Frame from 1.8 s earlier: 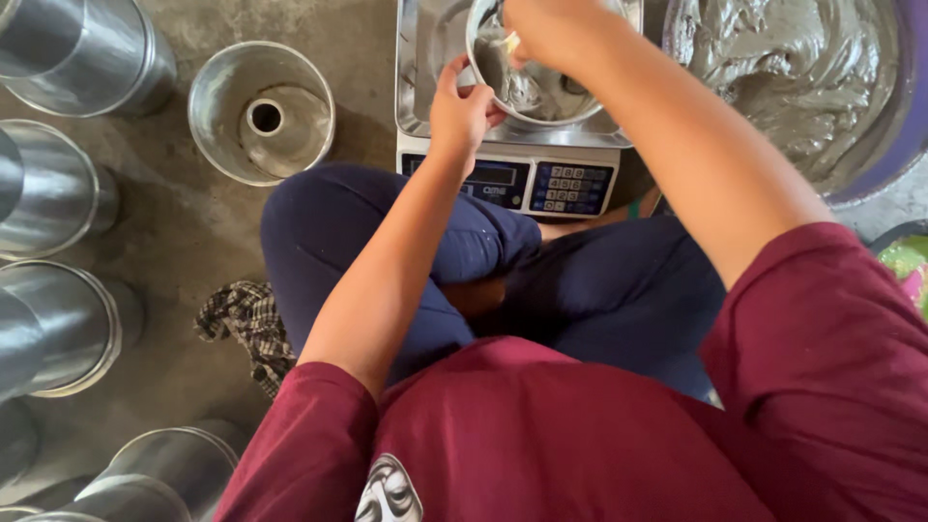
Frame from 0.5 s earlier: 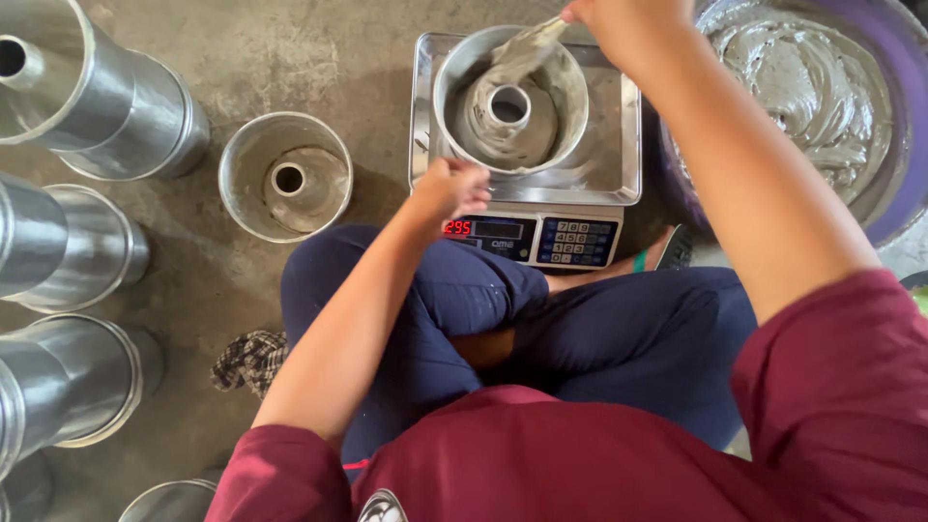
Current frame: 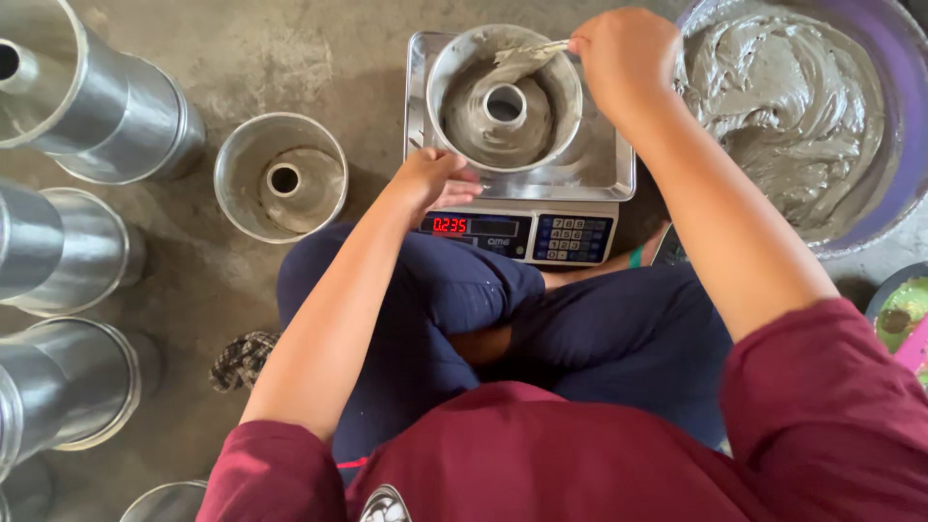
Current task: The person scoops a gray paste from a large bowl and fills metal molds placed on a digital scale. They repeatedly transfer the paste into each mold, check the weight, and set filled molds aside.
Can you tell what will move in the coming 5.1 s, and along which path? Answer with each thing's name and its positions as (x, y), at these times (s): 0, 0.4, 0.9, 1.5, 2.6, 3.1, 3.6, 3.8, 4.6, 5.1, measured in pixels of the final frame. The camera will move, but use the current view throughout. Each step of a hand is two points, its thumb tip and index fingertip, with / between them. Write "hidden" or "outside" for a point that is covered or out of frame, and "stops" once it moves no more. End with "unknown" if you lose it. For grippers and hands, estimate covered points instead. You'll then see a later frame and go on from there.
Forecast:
white plastic spoon: (536, 54) (545, 59) (624, 106) (809, 193) (624, 90) (619, 27) outside outside (562, 103) (821, 126)
metal tube cake mold: (281, 178) (281, 178) (281, 178) (281, 178) (281, 178) (281, 178) (281, 178) (281, 178) (273, 101) (592, 120)
left hand: (455, 146)/(450, 148) (445, 122)/(439, 116) (547, 199)/(546, 196) (407, 179)/(406, 168) (454, 122)/(448, 122) unknown
right hand: (565, 41)/(574, 42) (571, 51)/(569, 53) (682, 146)/(679, 134) (831, 251)/(818, 237) (637, 80)/(632, 80) (636, 7)/(626, 4) outside (609, 20)/outside (564, 111)/(555, 88) (823, 147)/(823, 131)

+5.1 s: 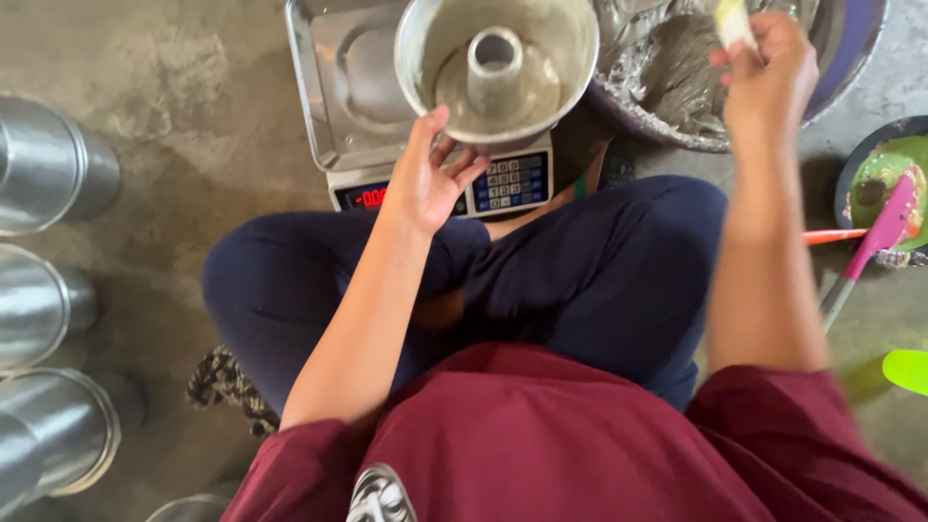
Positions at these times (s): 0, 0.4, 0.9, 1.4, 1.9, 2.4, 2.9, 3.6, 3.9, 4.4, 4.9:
white plastic spoon: (732, 22) (665, 111) (675, 115) outside (605, 36) outside (686, 125) (653, 23) (633, 23) outside (694, 131)
metal tube cake mold: (496, 61) (504, 78) (488, 80) (546, 99) (568, 129) (547, 115) (525, 111) (567, 104) (571, 114) (575, 116) (543, 105)
left hand: (439, 115)/(451, 112) (436, 124)/(453, 127) (427, 134)/(437, 133) (481, 134)/(477, 129) (497, 145)/(496, 143) (482, 152)/(490, 145) (453, 151)/(460, 144) (513, 142)/(499, 140) (509, 147)/(494, 138) (512, 160)/(514, 149) (473, 155)/(480, 141)
right hand: (738, 44)/(736, 26) (701, 103)/(691, 100) (690, 120)/(695, 117) (707, 9)/outside (718, 35)/(692, 39) (778, 32)/(776, 15) (716, 123)/(711, 116) (727, 48)/(722, 34) (730, 24)/(710, 30) (791, 28)/(787, 10) (724, 126)/(728, 124)

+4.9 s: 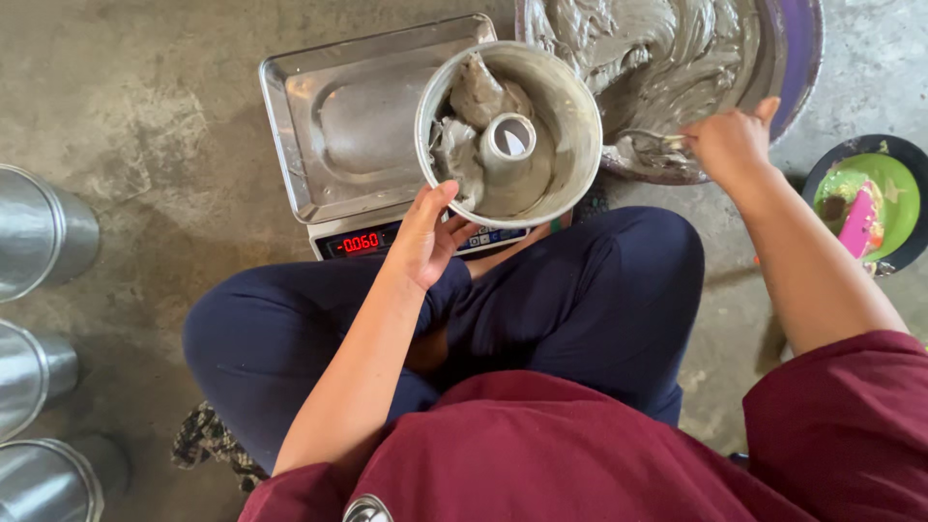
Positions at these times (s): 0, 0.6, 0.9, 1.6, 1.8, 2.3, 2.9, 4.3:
white plastic spoon: (664, 144) (635, 35) (538, 72) (481, 31) (625, 30) (692, 157) (611, 104) (782, 65)
metal tube cake mold: (509, 135) (497, 138) (490, 147) (402, 126) (403, 118) stops
left hand: (447, 185)/(454, 171) (450, 182)/(459, 179) (453, 188)/(452, 181) (383, 168)/(388, 173) (398, 209)/(392, 202) (480, 236)/(480, 224) (462, 225)/(463, 214) (471, 219)/(472, 206)
right hand: (691, 136)/(695, 134) (659, 57)/(655, 39) (618, 74)/(594, 77) (500, 70)/(496, 57) (619, 66)/(627, 37) (723, 175)/(710, 164) (662, 114)/(638, 101) (784, 138)/(790, 91)

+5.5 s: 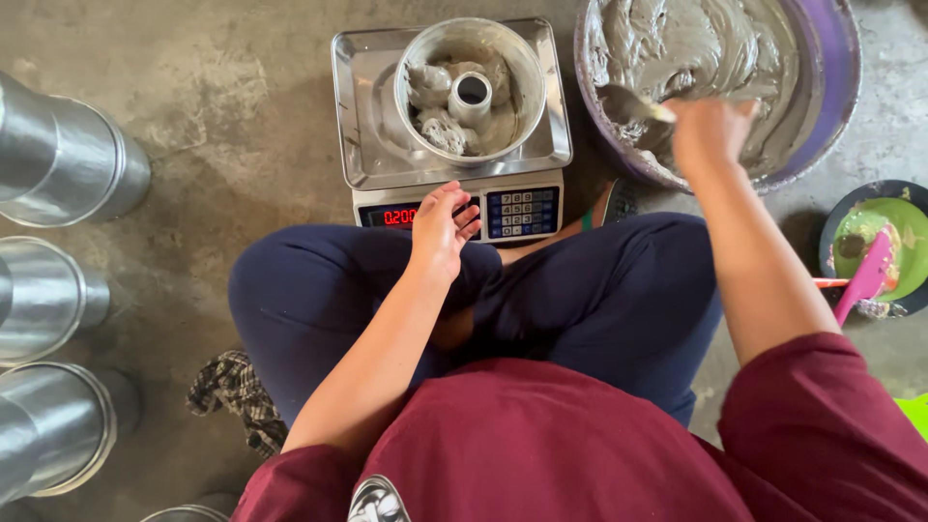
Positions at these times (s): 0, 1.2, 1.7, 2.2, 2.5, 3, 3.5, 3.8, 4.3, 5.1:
white plastic spoon: (645, 109) (470, 98) (450, 103) (444, 59) (454, 39) (452, 34) (467, 49) (489, 94) (830, 37) (696, 168)
metal tube cake mold: (470, 90) (477, 97) (488, 99) (469, 98) (453, 95) (441, 89) (441, 93) (439, 96) (448, 94) (448, 94)
left hand: (457, 196)/(456, 185) (439, 146)/(423, 126) (422, 95)/(429, 83) (410, 118)/(411, 113) (413, 144)/(399, 133) (390, 121)/(384, 121) (388, 116)/(379, 109) (463, 155)/(467, 158) (450, 198)/(456, 193) (380, 164)/(362, 152)
right hand: (691, 116)/(668, 110) (469, 88)/(469, 86) (454, 90)/(451, 87) (449, 41)/(452, 26) (457, 9)/outside (471, 18)/(471, 24) (490, 37)/(491, 42) (524, 118)/(520, 100) (771, 95)/(786, 75) (716, 175)/(712, 167)

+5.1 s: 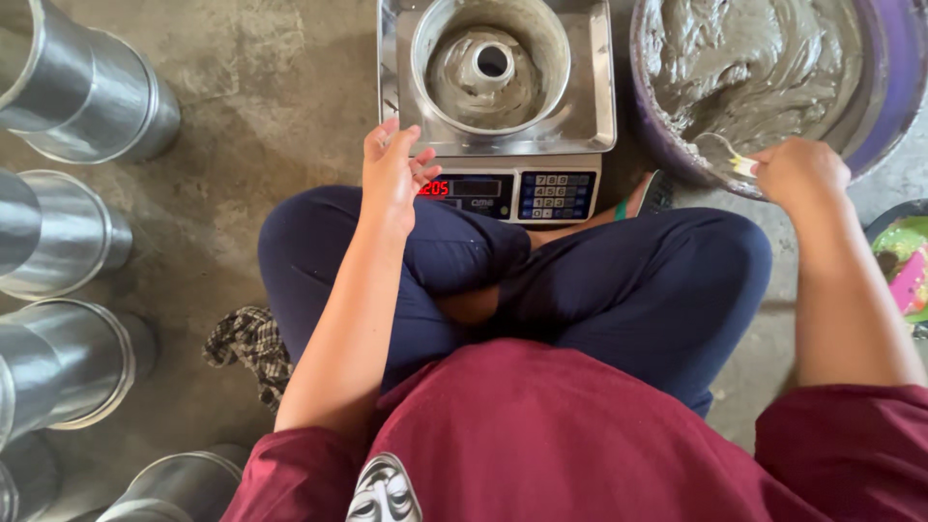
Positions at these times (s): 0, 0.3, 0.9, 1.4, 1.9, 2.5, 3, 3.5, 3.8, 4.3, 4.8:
white plastic spoon: (737, 162) (731, 120) (668, 40) (512, 28) outside outside (569, 81) (565, 88) (550, 72) (535, 74) (528, 85)
metal tube cake mold: (490, 61) (490, 61) (490, 61) (482, 56) outside hidden hidden hidden hidden hidden hidden
left hand: (414, 135)/(396, 123) (417, 136)/(395, 125) (412, 136)/(399, 126) (442, 97)/(434, 97) (220, 20)/(230, 21) outside (461, 147)/(450, 107) (485, 160)/(481, 121) (472, 166)/(472, 129) (469, 169)/(461, 130) (430, 134)/(421, 114)
right hand: (758, 171)/(754, 162) (755, 133)/(746, 117) (671, 101)/(671, 77) (538, 64)/(516, 58) outside (674, 4)/outside (579, 114)/(565, 111) (573, 126)/(557, 139) (547, 118)/(534, 128) (534, 115)/(524, 125) (536, 126)/(529, 134)

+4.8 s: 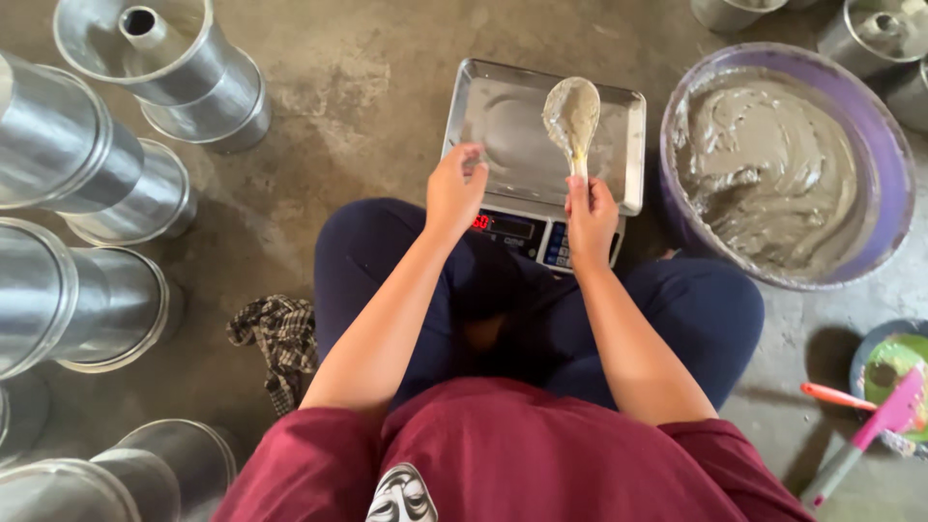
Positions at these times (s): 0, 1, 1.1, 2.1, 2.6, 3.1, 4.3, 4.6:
stack of metal molds: (75, 162) (75, 162) (75, 162) (117, 168) (184, 142) (318, 59) (405, 58) (405, 58)
left hand: (485, 165)/(481, 148) (263, 141)/(272, 136) (210, 178)/(227, 176) (184, 227)/(193, 226) (255, 235)/(257, 226) (326, 164)/(334, 161) (148, 310)/(173, 309) (137, 316)/(165, 310)

